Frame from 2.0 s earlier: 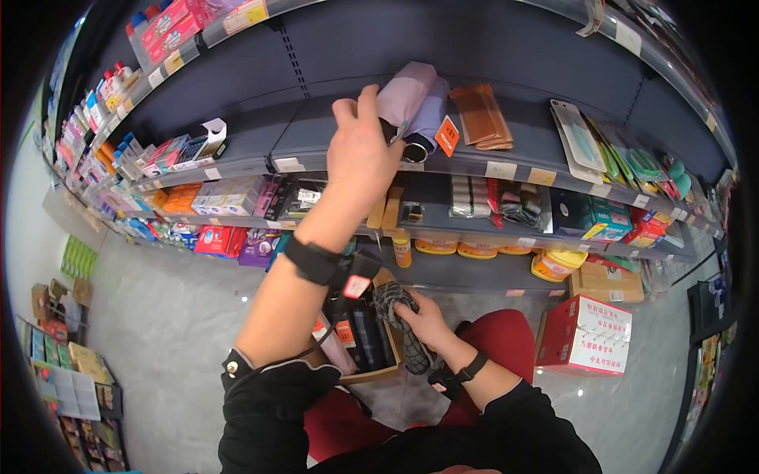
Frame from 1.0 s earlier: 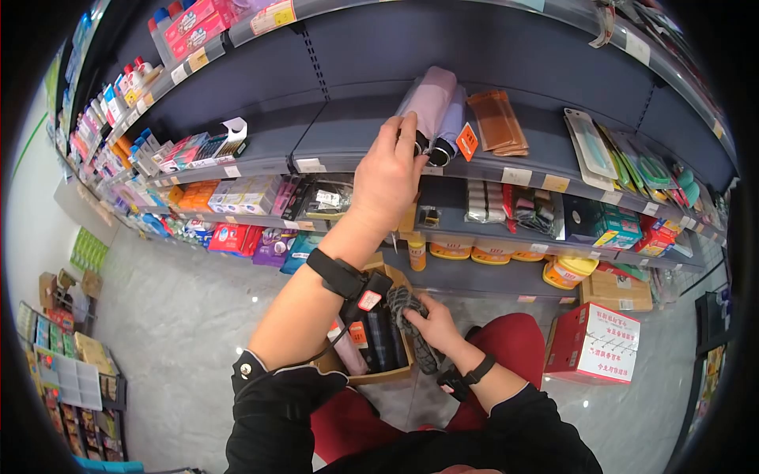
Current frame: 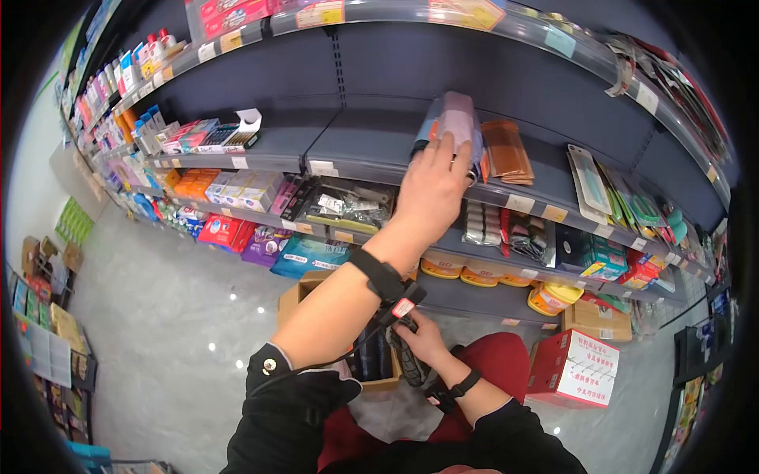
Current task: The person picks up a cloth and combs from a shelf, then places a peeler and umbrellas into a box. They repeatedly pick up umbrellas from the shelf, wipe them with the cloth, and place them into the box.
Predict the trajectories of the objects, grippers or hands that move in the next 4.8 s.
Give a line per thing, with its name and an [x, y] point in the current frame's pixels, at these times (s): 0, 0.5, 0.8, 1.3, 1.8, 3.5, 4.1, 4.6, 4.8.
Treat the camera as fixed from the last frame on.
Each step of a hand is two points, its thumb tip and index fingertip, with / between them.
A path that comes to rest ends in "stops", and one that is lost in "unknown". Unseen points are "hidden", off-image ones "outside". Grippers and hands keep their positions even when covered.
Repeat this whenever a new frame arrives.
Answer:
gray checked cloth: [408, 355] [415, 322] [403, 320] [425, 307] [424, 318] [416, 321] [474, 286] [402, 306] [406, 389]
pink folded umbrella with orange tag: [336, 352] [336, 352] [328, 350] [295, 298] [400, 373] [413, 344] [430, 360] [404, 315] [371, 304]
left hand: [463, 181]/[467, 142] [331, 284]/[331, 274] [327, 334]/[332, 324] [286, 334]/[281, 322] [407, 396]/[412, 360] [414, 369]/[401, 342] [408, 391]/[416, 363] [411, 354]/[403, 325] [393, 340]/[367, 314]
right hand: [396, 326]/[400, 317] [420, 316]/[419, 306] [409, 313]/[408, 304] [440, 293]/[437, 284] [441, 336]/[430, 310] [419, 353]/[414, 326] [508, 270]/[485, 260] [455, 302]/[422, 302] [421, 336]/[399, 336]

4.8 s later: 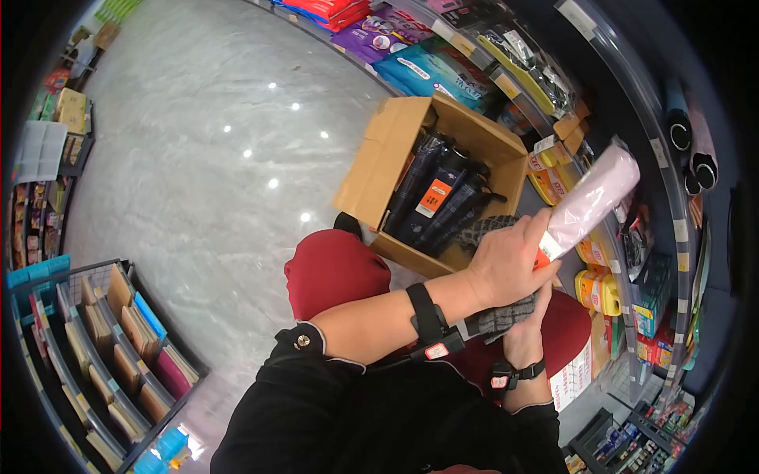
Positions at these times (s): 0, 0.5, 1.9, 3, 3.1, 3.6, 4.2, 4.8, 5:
gray checked cloth: [498, 310] [500, 263] [529, 246] [639, 254] [671, 255] [700, 190] [716, 198] [712, 243] [663, 270]
pink folded umbrella with orange tag: [578, 213] [602, 293] [701, 113] [702, 112] [703, 112] [700, 107] [702, 123] [700, 120] [706, 122]
left hand: [552, 262]/[544, 210] [555, 322]/[587, 277] unknown
right hand: [555, 267]/[528, 246] [554, 297]/[532, 285] [529, 254]/[526, 246] [631, 265]/[651, 244] [659, 263]/[695, 245] [701, 205]/[721, 170] unknown

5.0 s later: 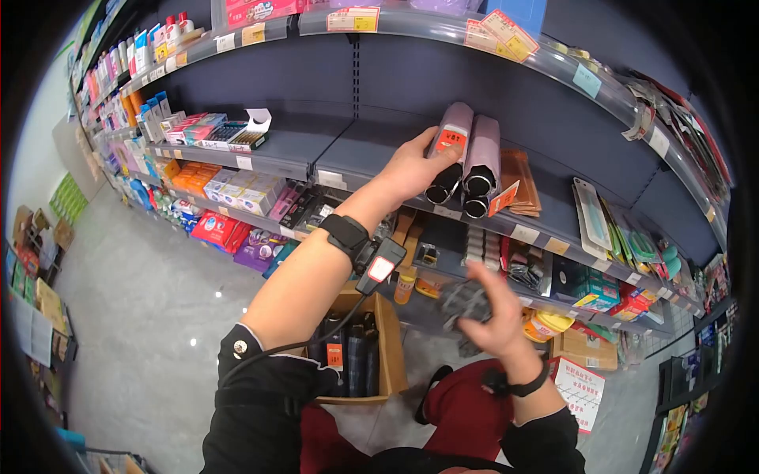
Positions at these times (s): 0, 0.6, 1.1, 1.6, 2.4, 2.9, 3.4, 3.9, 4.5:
gray checked cloth: [465, 306] [420, 323] [410, 322] [405, 320] [407, 339] [516, 289] [412, 329] [430, 333] [410, 340]
navy umbrella with cartoon print: [334, 355] [334, 355] [333, 361] [331, 375] [387, 350] [433, 358] [434, 325] [446, 337] [438, 330]
left hand: [460, 147]/[437, 131] [392, 236]/[384, 223] [334, 343]/[342, 326] [311, 369]/[314, 361] [391, 364]/[391, 363] [401, 394]/[406, 390] [407, 372]/[412, 369] [414, 394]/[405, 366] [415, 389]/[412, 381]
right hand: [463, 317]/[472, 262] [424, 322]/[422, 297] [410, 323]/[410, 299] [404, 323]/[405, 300] [408, 352]/[406, 329] [530, 270]/[516, 263] [459, 343]/[434, 335] [473, 344]/[458, 332] [451, 335]/[432, 332]

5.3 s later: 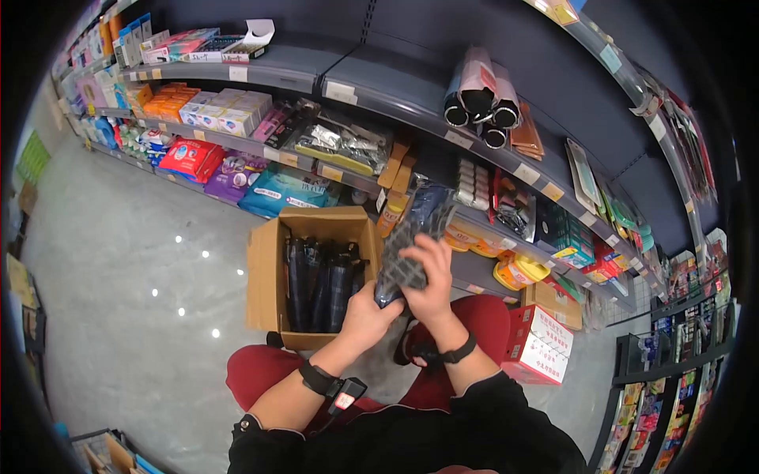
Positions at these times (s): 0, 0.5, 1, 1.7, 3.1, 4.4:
gray checked cloth: [409, 251] [448, 263] [437, 264] [430, 270] [434, 269] [371, 285]
navy umbrella with cartoon print: [417, 231] [343, 165] [440, 72] [442, 79] [438, 84] [438, 84]
dark blue plaid umbrella: [298, 284] hidden hidden hidden [309, 288] [428, 254]
left hand: [400, 302]/[389, 292] [339, 242]/[321, 208] [446, 81]/[430, 99] [438, 109]/[432, 84] [292, 286]/[290, 269] [368, 319]/[365, 305]
right hand: [404, 280]/[407, 253] [468, 244]/[463, 238] [449, 249]/[445, 245] [439, 258]/[435, 254] [443, 259]/[439, 253] [376, 308]/[374, 281]

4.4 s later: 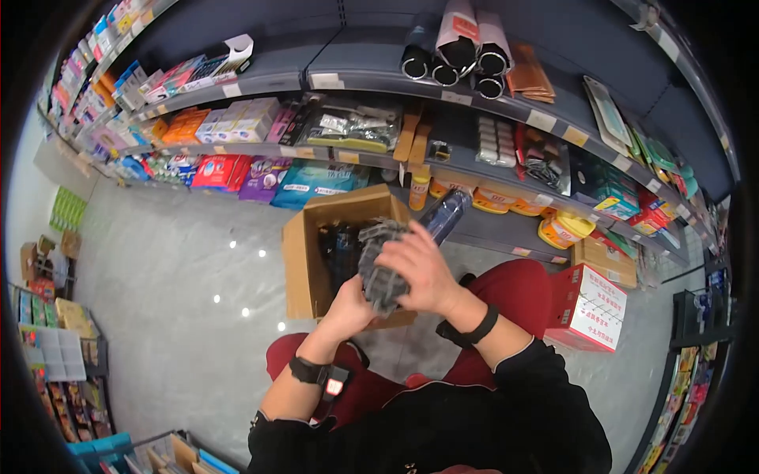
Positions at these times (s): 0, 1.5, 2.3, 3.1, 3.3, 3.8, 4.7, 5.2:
gray checked cloth: [382, 263] [369, 195] [394, 267] [409, 258] [407, 258] [401, 258] [438, 223] [432, 225]
dark blue plaid umbrella: [433, 225] [402, 224] [319, 187] [381, 35] [373, 35] [371, 35] [377, 40] [377, 40]
left hand: [389, 297]/[387, 283] [397, 302]/[402, 295] [340, 262]/[330, 252] [382, 51]/[355, 49] [377, 48]/[349, 49] [381, 65]/[348, 37] [353, 211]/[350, 205] [362, 263]/[362, 257]
right hand: [392, 286]/[382, 259] [423, 185]/[404, 180] [390, 259]/[397, 242] [411, 254]/[405, 233] [408, 254]/[405, 236] [400, 254]/[399, 241] [433, 223]/[442, 205] [426, 218]/[433, 205]

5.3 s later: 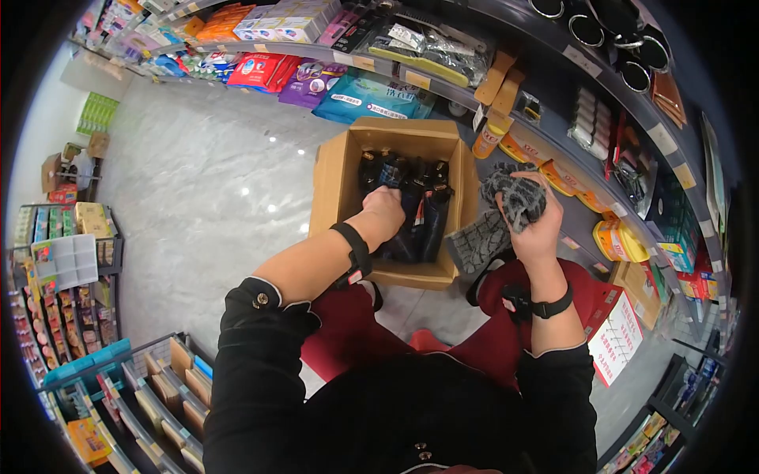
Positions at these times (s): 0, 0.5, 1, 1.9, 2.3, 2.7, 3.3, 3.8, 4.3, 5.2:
gray checked cloth: [506, 207] [525, 218] [501, 184] [439, 257] [485, 169] [539, 180] [511, 179] [503, 187] [485, 187] [526, 174]
dark blue plaid umbrella with orange tag: [403, 219] [384, 219] [425, 266] [399, 171] [424, 238] [230, 35] outside outside outside hidden
left hand: [390, 219]/[389, 215] [356, 248]/[348, 242] [394, 312]/[397, 300] [390, 251]/[383, 236] [392, 277]/[384, 250] [252, 159]/[247, 139] outside outside outside [435, 221]/[438, 202]
right hand: [502, 195]/[514, 182] [529, 196]/[541, 184] [486, 192]/[505, 168] [429, 254]/[433, 225] [485, 179]/[499, 151] [529, 172]/[548, 159] [504, 179]/[516, 158] [499, 185]/[509, 165] [480, 184]/[490, 167] [511, 173]/[530, 155]

